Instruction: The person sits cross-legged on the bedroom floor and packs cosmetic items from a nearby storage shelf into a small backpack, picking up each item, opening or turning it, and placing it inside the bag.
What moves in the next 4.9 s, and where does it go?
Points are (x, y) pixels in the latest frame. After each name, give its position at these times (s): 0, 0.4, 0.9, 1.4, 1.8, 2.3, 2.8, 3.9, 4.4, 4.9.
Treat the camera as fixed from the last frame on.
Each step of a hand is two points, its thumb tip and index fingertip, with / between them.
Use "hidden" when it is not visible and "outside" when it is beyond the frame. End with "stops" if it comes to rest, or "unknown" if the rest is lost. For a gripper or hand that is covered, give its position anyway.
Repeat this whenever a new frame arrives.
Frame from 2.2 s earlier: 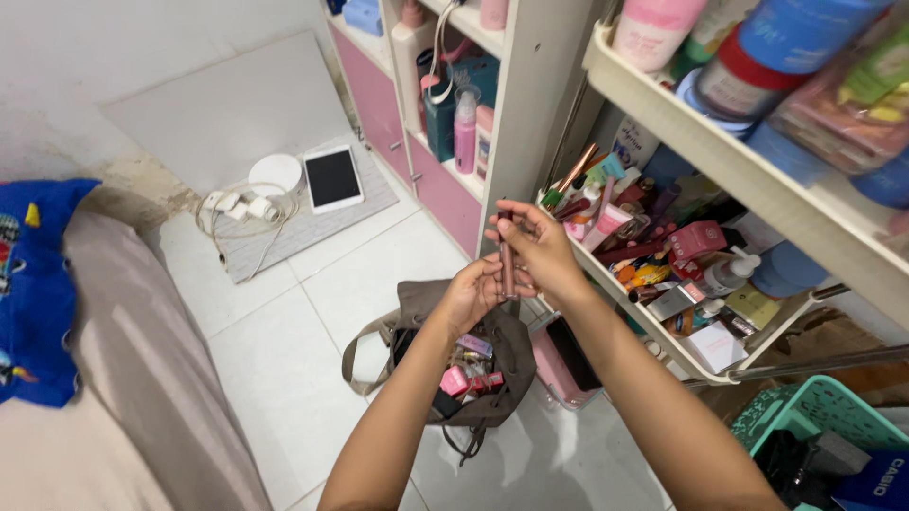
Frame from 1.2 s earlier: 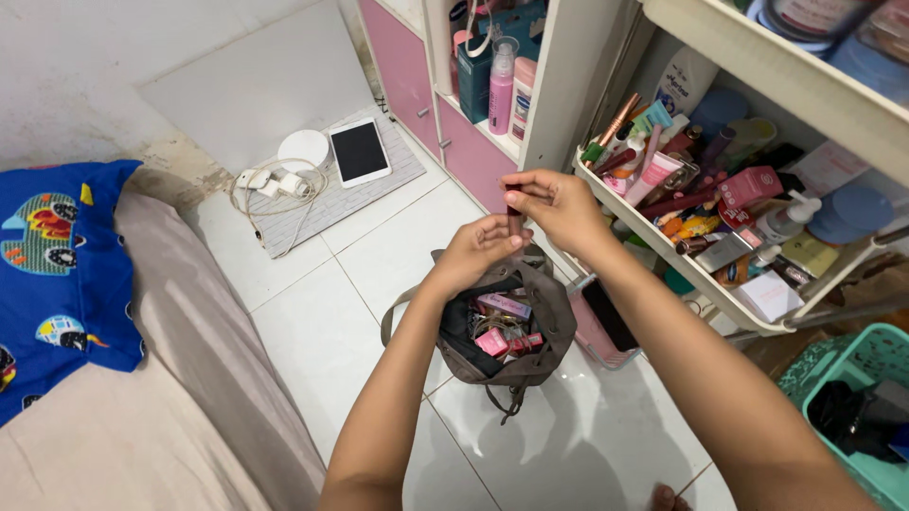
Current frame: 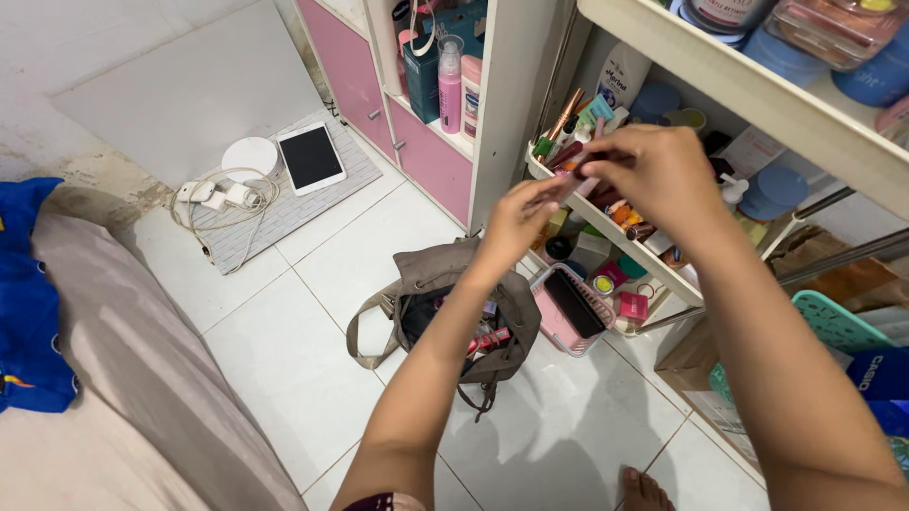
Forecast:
slim brownish-pink lip tube: (579, 175) (619, 177) (614, 179) (616, 181) (619, 186) hidden hidden hidden hidden hidden
pink squeeze tube: (600, 166) (600, 166) (600, 166) (600, 166) (600, 166) (610, 171) (596, 188) (616, 191) stops
left hand: (557, 207)/(563, 177) (581, 231)/(596, 205) (574, 245)/(591, 222) (574, 236)/(592, 215) (575, 234)/(595, 207) (577, 234)/(593, 202) (565, 236)/(577, 203) (448, 266)/(427, 229) (455, 288)/(445, 253) (461, 318)/(456, 278)
right hand: (588, 170)/(591, 147) (627, 181)/(631, 165) (628, 181)/(633, 165) (627, 184)/(636, 167) (630, 177)/(638, 162) (613, 189)/(629, 180) (607, 178)/(620, 170) (439, 263)/(444, 220) (452, 290)/(448, 261) (472, 328)/(464, 300)

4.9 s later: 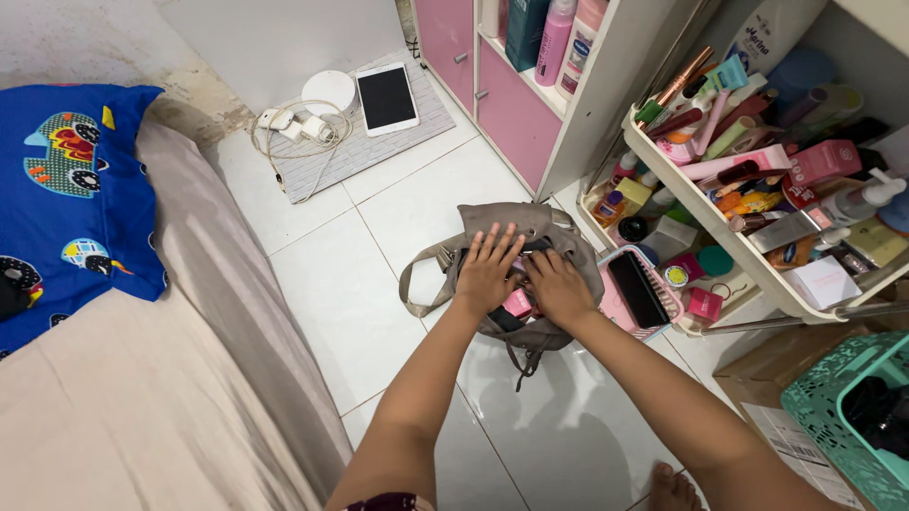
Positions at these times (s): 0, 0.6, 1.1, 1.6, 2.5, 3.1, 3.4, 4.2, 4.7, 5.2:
light blue cosmetic box: hidden hidden hidden hidden hidden (514, 215) (546, 178) (535, 168) (549, 164) (548, 157)
small gray-brown backpack: (523, 278) (523, 247) (511, 250) stops
left hand: (519, 276)/(522, 233) (483, 220)/(487, 180) (457, 245)/(454, 225) (444, 240)/(442, 226) (492, 211)/(482, 190) (512, 183)/(520, 194) (538, 199)/(543, 181) (532, 198)/(524, 175) (540, 198)/(534, 173) (540, 186)/(534, 163)
right hand: (529, 287)/(526, 258) (519, 253)/(515, 220) (518, 250)/(516, 226) (472, 274)/(470, 248) (465, 252)/(479, 235) (522, 195)/(524, 176) (560, 142)/(557, 133) (545, 149)/(547, 128) (554, 139)/(554, 118) (554, 139)/(558, 107)

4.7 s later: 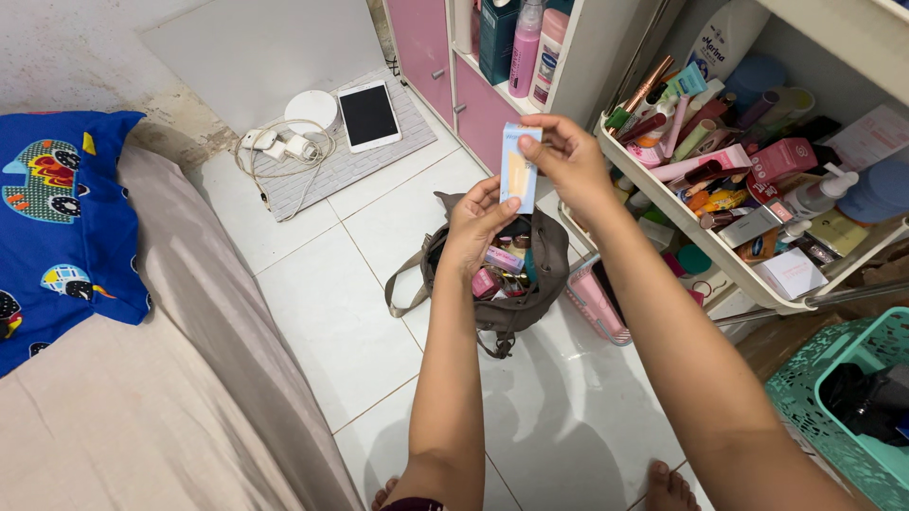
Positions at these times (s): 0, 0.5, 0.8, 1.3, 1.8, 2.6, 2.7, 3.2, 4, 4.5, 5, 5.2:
light blue cosmetic box: (520, 168) (518, 161) (520, 165) (527, 167) (547, 160) (714, 68) (742, 62) (807, 45) (789, 56) stops
left hand: (515, 201)/(509, 178) (514, 190)/(509, 168) (513, 189)/(506, 167) (519, 190)/(510, 162) (533, 184)/(527, 158) (657, 201)/(667, 146) (651, 205)/(663, 156) (629, 206)/(633, 153) (632, 197)/(624, 139) (567, 164)/(543, 95) (506, 189)/(487, 125) (502, 200)/(486, 140)
right hand: (523, 143)/(523, 123) (523, 143)/(526, 113) (523, 150)/(529, 123) (531, 160)/(534, 130) (553, 165)/(557, 120) (743, 102)/(735, 89) (768, 99)/(762, 90) (855, 44)/(859, 30) (836, 42)/(855, 14) (579, 162)/(580, 131) (493, 181)/(510, 122) (489, 201)/(506, 146)

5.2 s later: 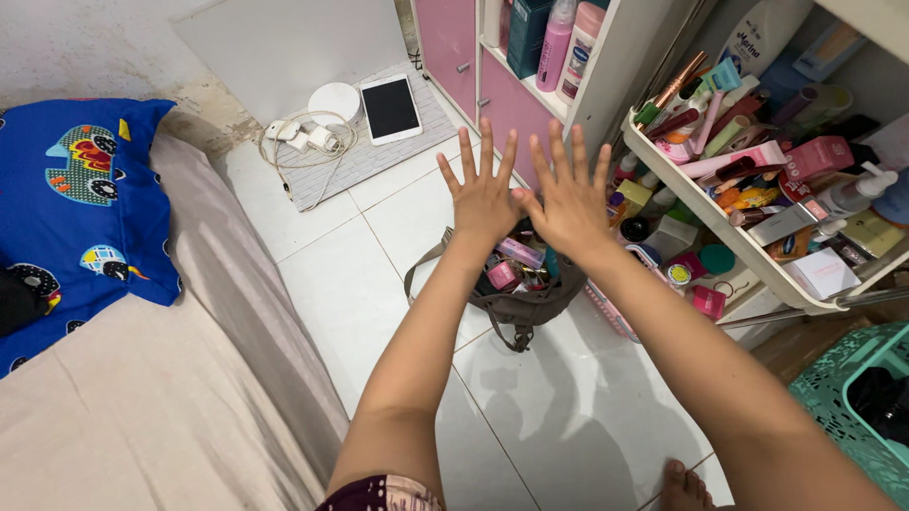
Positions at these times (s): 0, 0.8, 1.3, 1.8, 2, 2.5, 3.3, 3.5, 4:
slim pink and lilac cosmetic box: (520, 253) (520, 253) (513, 249) (535, 197) (569, 139) (620, 118) (605, 125) stops
left hand: (527, 193)/(513, 133) (506, 254)/(510, 214) (508, 257)/(510, 216) (532, 219)/(535, 200) (550, 164)/(560, 150) (580, 152)/(612, 140) (562, 147)/(597, 146) (555, 151)/(599, 149) (587, 155)/(597, 139)
right hand: (515, 194)/(534, 139) (521, 263)/(514, 239) (523, 266)/(520, 247) (523, 201)/(533, 173) (561, 133)/(570, 100) (615, 92)/(618, 52) (606, 104)/(603, 66) (607, 102)/(598, 62) (619, 92)/(598, 59)

